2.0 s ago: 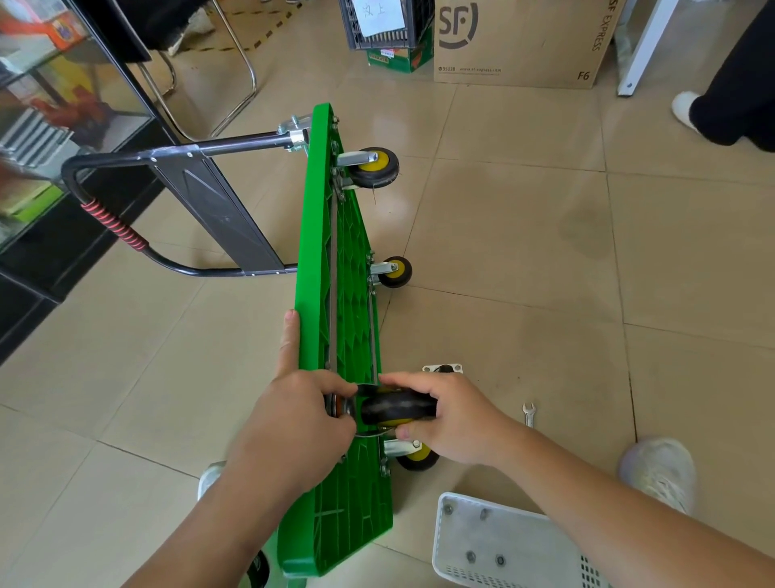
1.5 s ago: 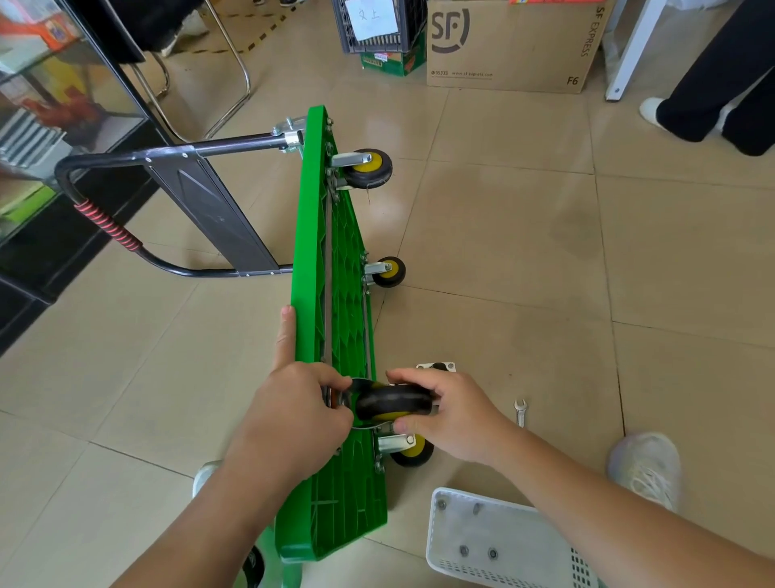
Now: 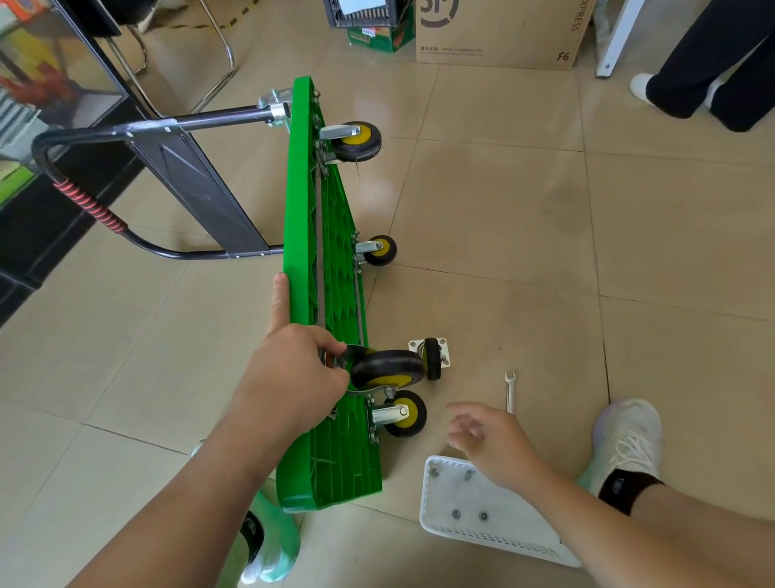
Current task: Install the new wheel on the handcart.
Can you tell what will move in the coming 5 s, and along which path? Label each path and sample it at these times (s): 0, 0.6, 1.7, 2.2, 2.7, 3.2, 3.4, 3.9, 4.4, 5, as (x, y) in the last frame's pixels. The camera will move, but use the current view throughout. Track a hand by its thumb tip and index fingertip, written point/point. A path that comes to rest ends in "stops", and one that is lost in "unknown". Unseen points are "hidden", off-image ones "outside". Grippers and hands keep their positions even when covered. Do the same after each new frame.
small metal nut: (434, 472) (434, 472) (431, 466) (430, 366) (402, 303) (325, 296) (316, 298) (313, 303) (315, 303) (309, 299)
right hand: (450, 441)/(444, 414) (447, 479)/(453, 498) (433, 472)/(433, 473) (427, 382)/(427, 368) (407, 319)/(398, 308) (325, 328)/(330, 313) (319, 329)/(324, 318) (325, 334)/(322, 320) (325, 328)/(325, 326) (321, 319)/(328, 326)

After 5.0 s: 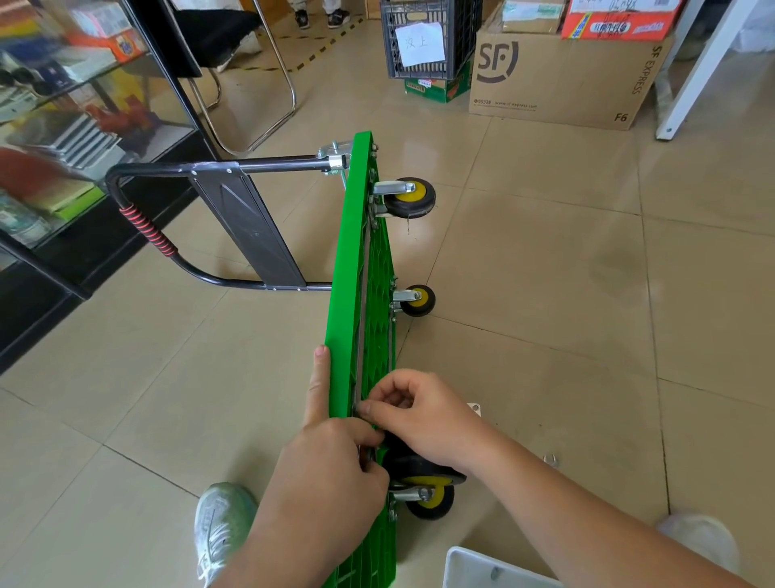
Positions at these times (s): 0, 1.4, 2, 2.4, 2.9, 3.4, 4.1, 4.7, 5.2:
green handcart: (357, 352) (358, 351) (359, 356) (357, 357) (357, 358) (353, 363) (350, 367) stops
black and yellow swivel caster wheel: (423, 469) (424, 469) (425, 469) (424, 467) (422, 473) (413, 480) stops
left hand: (374, 460)/(395, 452) (375, 463)/(396, 449) (373, 460)/(399, 442) (372, 457)/(375, 422) (365, 459)/(331, 351) (363, 455)/(345, 347) (346, 443)/(343, 353) (350, 431)/(347, 352) (345, 440)/(347, 351)
right hand: (359, 402)/(365, 410) (359, 404)/(361, 413) (356, 401)/(361, 411) (365, 404)/(356, 408) (358, 408)/(361, 419) (357, 415)/(358, 418) (356, 409)/(359, 423) (358, 401)/(371, 424) (359, 400)/(370, 425)

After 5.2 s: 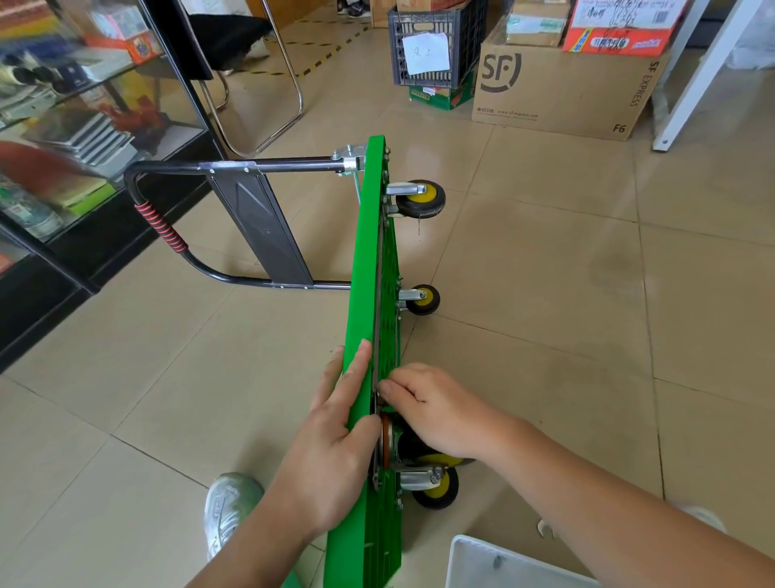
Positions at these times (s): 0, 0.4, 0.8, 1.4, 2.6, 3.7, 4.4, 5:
black and yellow swivel caster wheel: (429, 452) (415, 452) (424, 452) (418, 448) (410, 460) (414, 460) (418, 467) (413, 463)
left hand: (371, 415)/(371, 334) (372, 407)/(372, 335) (373, 414)/(373, 333) (371, 416)/(371, 335) (375, 438)/(371, 334) stops
right hand: (379, 383)/(388, 407) (379, 394)/(392, 411) (378, 395)/(388, 401) (376, 402)/(377, 394) (381, 392)/(384, 409) (380, 387)/(382, 404) (387, 394)/(391, 405) (382, 396)/(380, 394)

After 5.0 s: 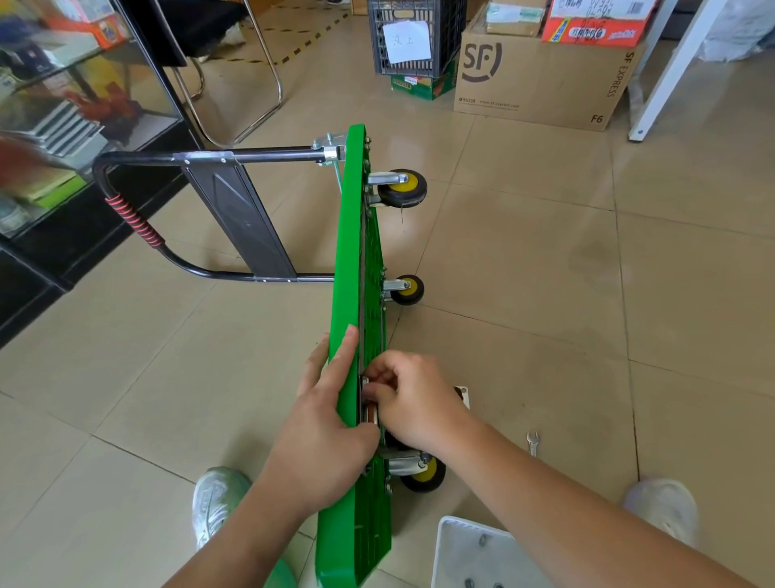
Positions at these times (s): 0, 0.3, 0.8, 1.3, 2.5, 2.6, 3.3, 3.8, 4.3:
green handcart: (357, 332) (358, 332) (358, 332) (358, 331) (360, 340) (360, 343) (366, 356) (376, 362) (374, 361)
black and yellow swivel caster wheel: (397, 445) (399, 444) (400, 442) (399, 442) (422, 434) (427, 435) (428, 442) (431, 438) (432, 437)
left hand: (363, 427)/(352, 320) (364, 431)/(353, 318) (364, 431)/(354, 322) (365, 429)/(353, 321) (370, 411)/(354, 326) (371, 410)/(354, 326) (360, 410)/(344, 341) (365, 415)/(350, 344) (368, 418)/(354, 345)
right hand: (366, 383)/(364, 381) (367, 380)/(370, 382) (365, 389)/(367, 381) (366, 375)/(369, 382) (428, 424)/(417, 397) (452, 436)/(443, 417) (488, 562)/(483, 567) outside (473, 575)/(463, 573)

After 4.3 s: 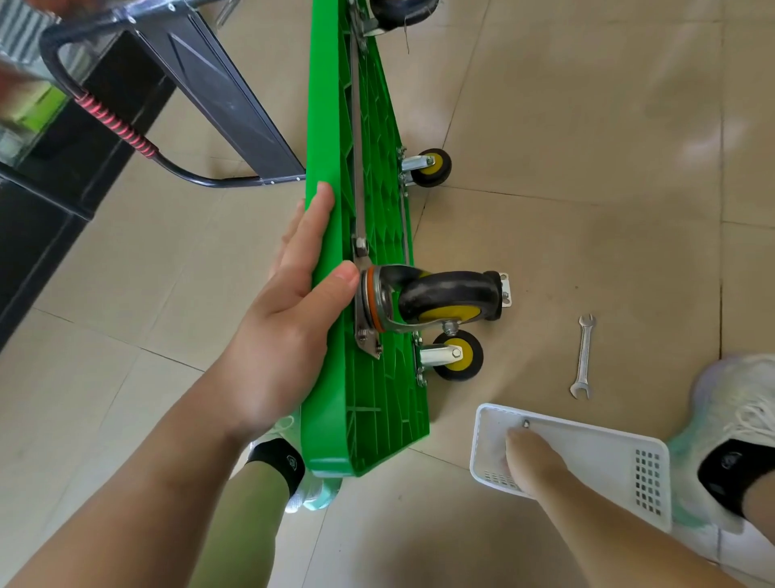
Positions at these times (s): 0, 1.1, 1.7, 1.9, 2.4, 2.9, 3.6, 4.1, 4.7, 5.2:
green handcart: (357, 200) (338, 187) stops
small metal nut: hidden (405, 376) (397, 353) (390, 342) (380, 351) (377, 346) stops
left hand: (353, 274)/(332, 186) (356, 262)/(329, 173) stops
right hand: (515, 455)/(505, 453) (409, 380)/(398, 363) (396, 362)/(393, 344) (385, 354)/(386, 337) (388, 360)/(383, 341) (380, 350)/(378, 340) (382, 337)/(382, 364) (384, 349)/(374, 344) (387, 348)/(375, 344) (386, 345)/(380, 359)

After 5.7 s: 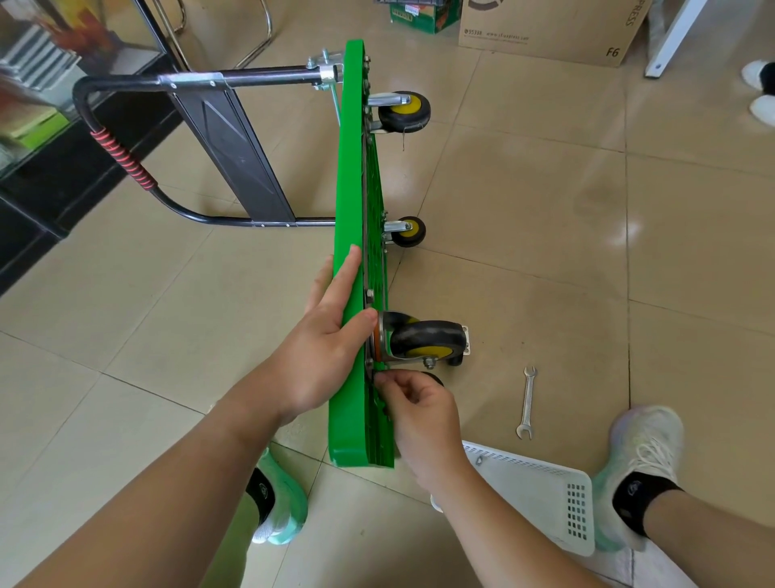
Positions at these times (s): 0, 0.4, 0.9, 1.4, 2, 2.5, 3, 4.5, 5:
right hand: (378, 377)/(372, 380) (377, 366)/(366, 386) (383, 369)/(372, 382) (375, 374)/(369, 382) (383, 371)/(373, 377) (383, 366)/(376, 395) (377, 376)/(369, 383) (374, 379)/(370, 376) (370, 371)/(363, 387)

